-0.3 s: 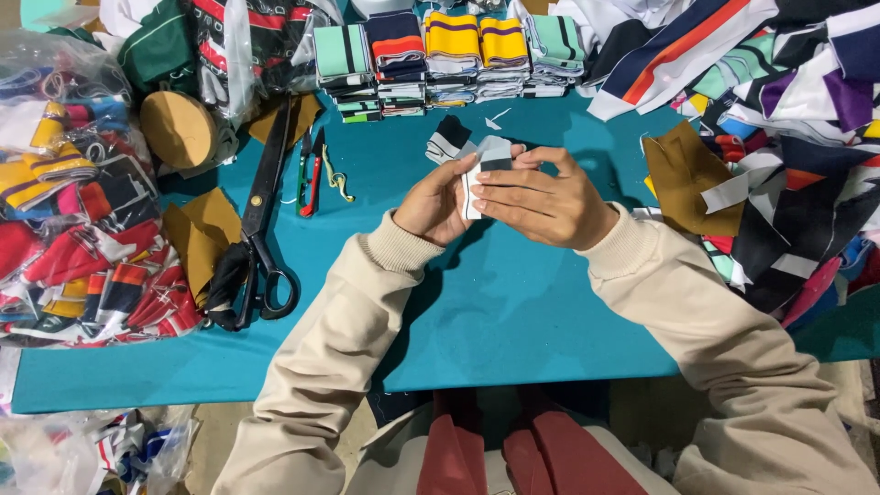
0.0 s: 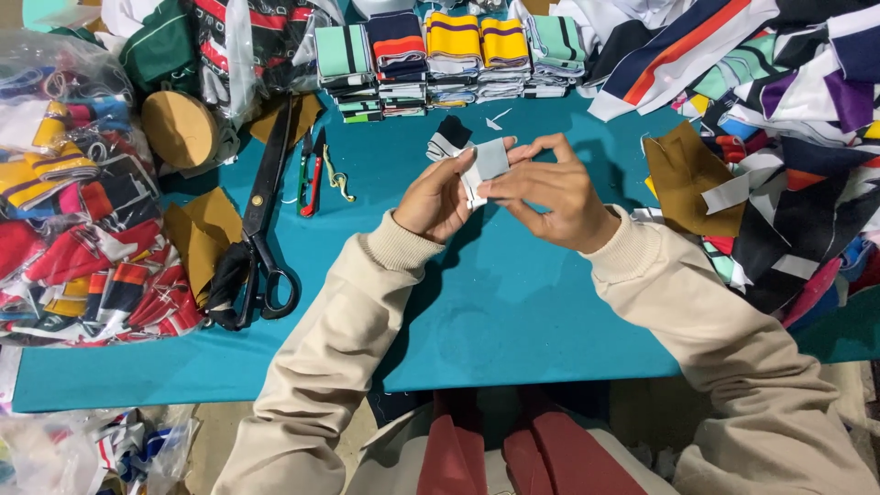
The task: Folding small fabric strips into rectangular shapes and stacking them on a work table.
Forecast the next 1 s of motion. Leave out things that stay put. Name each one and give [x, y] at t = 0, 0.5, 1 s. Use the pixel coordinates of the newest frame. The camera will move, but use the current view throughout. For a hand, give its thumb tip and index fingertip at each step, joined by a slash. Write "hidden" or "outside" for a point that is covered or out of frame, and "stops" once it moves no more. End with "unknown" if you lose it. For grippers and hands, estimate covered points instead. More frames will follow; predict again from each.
left hand: [474, 152]/[508, 150] [477, 161]/[496, 172] [476, 159]/[492, 145]
right hand: [494, 193]/[484, 197] [504, 159]/[489, 153] [518, 144]/[525, 121]

